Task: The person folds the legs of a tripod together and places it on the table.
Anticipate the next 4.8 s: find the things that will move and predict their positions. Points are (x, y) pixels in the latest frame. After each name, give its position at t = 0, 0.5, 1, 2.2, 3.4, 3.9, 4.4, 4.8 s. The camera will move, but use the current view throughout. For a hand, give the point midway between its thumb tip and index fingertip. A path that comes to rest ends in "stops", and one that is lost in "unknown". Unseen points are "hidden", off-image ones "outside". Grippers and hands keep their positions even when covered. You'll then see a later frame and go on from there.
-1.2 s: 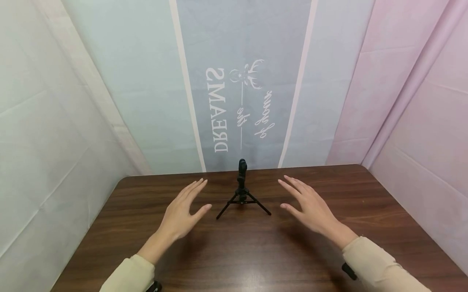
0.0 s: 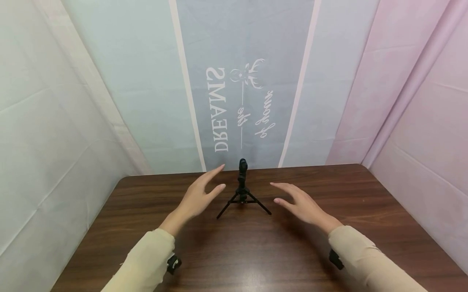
left hand: (227, 176) (237, 172) (243, 168) (250, 166) (252, 167) (251, 167) (249, 166) (248, 166)
right hand: (277, 193) (272, 197) (267, 199) (266, 211) stops

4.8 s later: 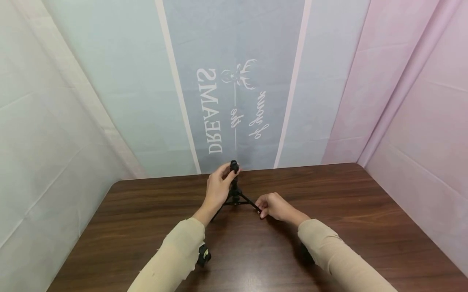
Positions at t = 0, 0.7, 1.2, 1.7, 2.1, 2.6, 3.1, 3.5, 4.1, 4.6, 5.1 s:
small black tripod: (235, 191) (236, 189) (235, 188) (235, 188) (235, 187) (235, 186) (233, 185) (233, 183) (232, 181) (224, 181) (219, 185)
left hand: (241, 168) (243, 168) (243, 167) (242, 167) (243, 167) (241, 166) (238, 166) (239, 165) (236, 162) (216, 163) (204, 169)
right hand: (261, 214) (259, 213) (258, 213) (256, 212) (255, 212) (253, 211) (249, 210) (246, 208) (247, 204) (253, 192) (250, 202)

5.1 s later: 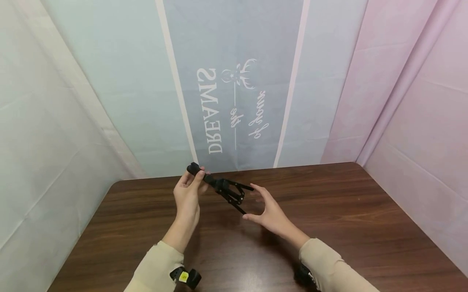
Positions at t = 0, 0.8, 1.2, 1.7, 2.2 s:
small black tripod: (219, 185) (227, 189) (228, 191) (229, 193) (230, 199)
left hand: (204, 169) (207, 185) (209, 192) (213, 196) (215, 202)
right hand: (250, 202) (263, 195) (265, 194) (264, 192) (262, 197)

